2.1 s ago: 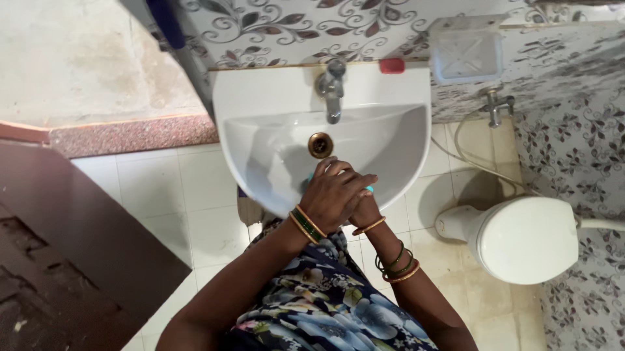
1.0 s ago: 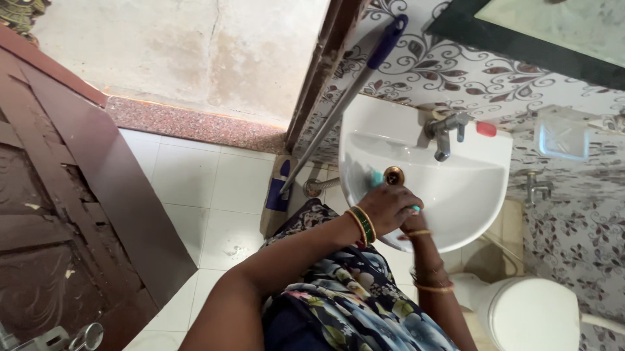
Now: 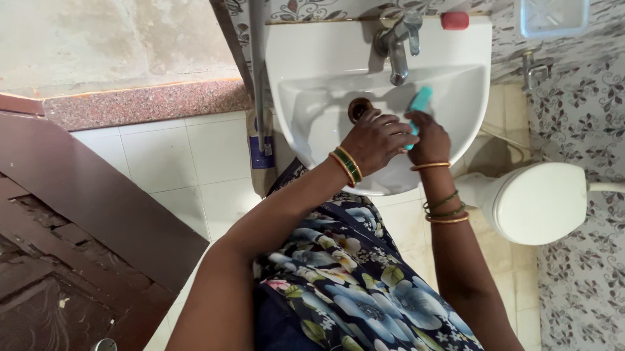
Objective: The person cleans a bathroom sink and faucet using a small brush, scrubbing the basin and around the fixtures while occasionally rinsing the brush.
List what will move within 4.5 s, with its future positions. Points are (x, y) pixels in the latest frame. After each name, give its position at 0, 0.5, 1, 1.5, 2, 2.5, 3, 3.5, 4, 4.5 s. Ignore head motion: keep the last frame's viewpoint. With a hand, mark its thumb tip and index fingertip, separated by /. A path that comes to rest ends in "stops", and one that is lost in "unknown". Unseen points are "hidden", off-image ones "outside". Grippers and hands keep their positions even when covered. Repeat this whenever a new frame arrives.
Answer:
turquoise scrub brush: (416, 119) (383, 135) (397, 127) (391, 146) (350, 107) (360, 57) (336, 63) (307, 73) (290, 144) (344, 163)
left hand: (405, 152)/(415, 139) (393, 123)/(395, 120) (410, 129)/(405, 123) (403, 150)/(401, 142) (387, 173)/(380, 146) (365, 116)/(362, 80) (359, 124)/(354, 92) (340, 143)/(330, 114) (334, 206)/(319, 170) (370, 204)/(363, 182)
right hand: (405, 133)/(405, 118) (374, 147)/(379, 141) (354, 148)/(354, 121) (373, 162)/(375, 148) (336, 127)/(333, 110) (344, 68)/(350, 42) (329, 76)/(327, 61) (299, 90)/(302, 57) (288, 165)/(286, 143) (336, 181)/(332, 162)

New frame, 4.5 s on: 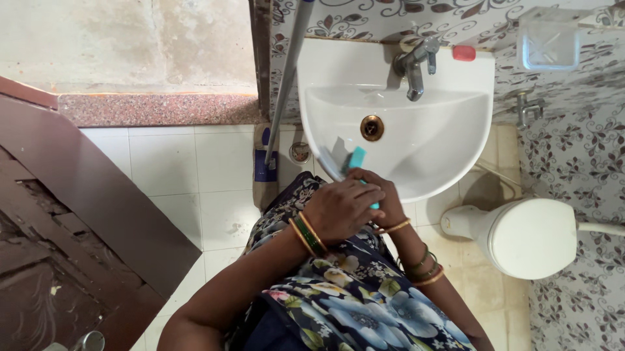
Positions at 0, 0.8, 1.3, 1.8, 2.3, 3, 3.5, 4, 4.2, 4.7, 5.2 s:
turquoise scrub brush: (361, 177) (418, 146) (374, 171) (412, 146) (425, 140) (388, 160) (375, 127) (424, 153) (411, 165) (413, 166) (394, 166)
left hand: (385, 216)/(379, 196) (383, 192)/(396, 178) (378, 174)/(385, 160) (405, 180)/(408, 155) (405, 185)/(414, 159) (391, 166)/(386, 154) (389, 162)/(389, 135) (399, 180)/(399, 163) (406, 190)/(407, 171) (418, 165)/(405, 158) (412, 174)/(401, 168)
right hand: (350, 194)/(348, 176) (392, 157)/(397, 151) (361, 173)/(359, 162) (393, 147)/(399, 141) (400, 147)/(405, 141) (370, 164)/(373, 161) (357, 128)/(355, 124) (389, 161)/(397, 161) (384, 173)/(385, 164) (390, 171)/(392, 166) (379, 173)/(381, 161)

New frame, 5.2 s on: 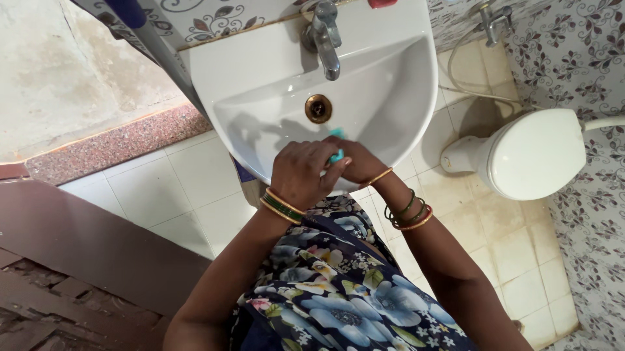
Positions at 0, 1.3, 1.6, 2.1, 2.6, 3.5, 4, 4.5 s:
turquoise scrub brush: (336, 149) (335, 156) (381, 129) (309, 161) (318, 146) (307, 161) (363, 155) (337, 139)
left hand: (345, 158)/(334, 155) (327, 159)/(323, 149) (361, 171)/(358, 154) (315, 159)/(309, 144) (325, 168)/(324, 154) (319, 153)/(311, 124) (361, 156)/(359, 143) (337, 164)/(335, 151)
right hand: (331, 158)/(330, 144) (326, 177)/(328, 155) (366, 140)/(369, 128) (305, 181)/(306, 163) (309, 164)/(309, 148) (303, 180)/(311, 174) (354, 166)/(359, 159) (331, 151)/(328, 140)

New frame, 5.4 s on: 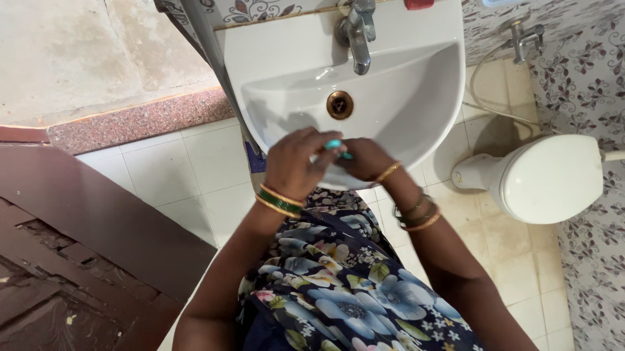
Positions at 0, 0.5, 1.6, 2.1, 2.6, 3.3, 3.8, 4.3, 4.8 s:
turquoise scrub brush: (341, 150) (354, 159) (336, 152) (336, 146) (346, 113) (332, 152) (401, 126) (406, 119) (397, 142)
left hand: (340, 151)/(340, 140) (376, 163)/(366, 145) (349, 163)/(355, 151) (357, 164)/(364, 149) (356, 161)/(359, 149) (365, 172)/(369, 160) (384, 169)/(389, 154) (384, 152)/(386, 141) (376, 159)/(379, 145)
right hand: (334, 161)/(335, 153) (340, 184)/(338, 164) (324, 164)/(322, 136) (328, 168)/(327, 149) (337, 143)/(337, 121) (326, 175)/(321, 155) (388, 144)/(391, 127) (393, 137)/(393, 124) (391, 151)/(392, 140)

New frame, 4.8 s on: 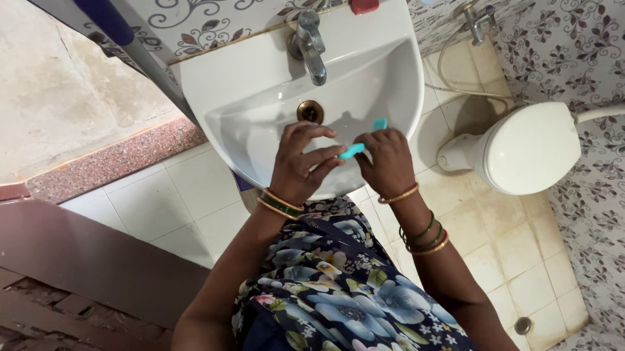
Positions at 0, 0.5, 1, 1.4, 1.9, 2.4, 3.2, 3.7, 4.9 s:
turquoise scrub brush: (363, 143) (365, 140) (311, 166) (339, 150) (343, 130) (294, 161) (301, 155) (356, 138) (306, 141)
left hand: (344, 164)/(344, 150) (329, 172)/(329, 159) (307, 164)/(309, 151) (348, 182)/(349, 162) (337, 159)/(339, 147) (329, 176)/(325, 166) (353, 155)/(340, 148) (358, 146)/(355, 138) (352, 161)/(343, 154)
right hand: (362, 152)/(360, 141) (356, 153)/(355, 141) (301, 189)/(304, 153) (332, 166)/(332, 148) (336, 149)/(334, 130) (320, 172)/(316, 151) (307, 155)/(313, 134) (349, 133)/(345, 112) (330, 130)/(324, 119)

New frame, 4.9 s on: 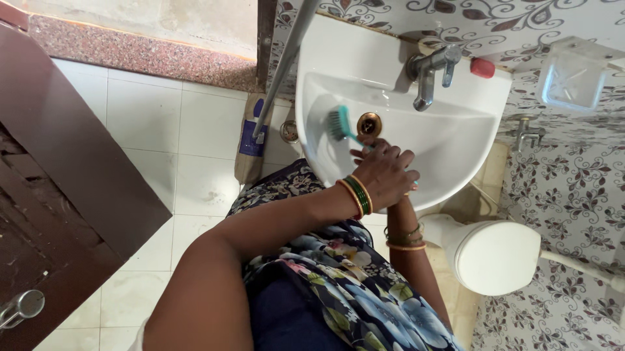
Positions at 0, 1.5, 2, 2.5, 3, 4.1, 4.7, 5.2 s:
turquoise scrub brush: (369, 148) (367, 161) (426, 153) (417, 158) (399, 152) (405, 161) (428, 161) (425, 163)
left hand: (413, 191)/(408, 180) (426, 197)/(420, 185) (442, 159)/(438, 151) (431, 169)/(428, 161) (439, 135)/(428, 128) (433, 141)/(426, 137) (439, 155)/(440, 151) (433, 155)/(434, 149)
right hand: (386, 152)/(385, 139) (376, 176)/(379, 164) (405, 159)/(410, 159) (395, 152)/(402, 137) (387, 156)/(381, 154) (390, 160)/(388, 154) (411, 164)/(416, 163) (409, 165)/(413, 160)

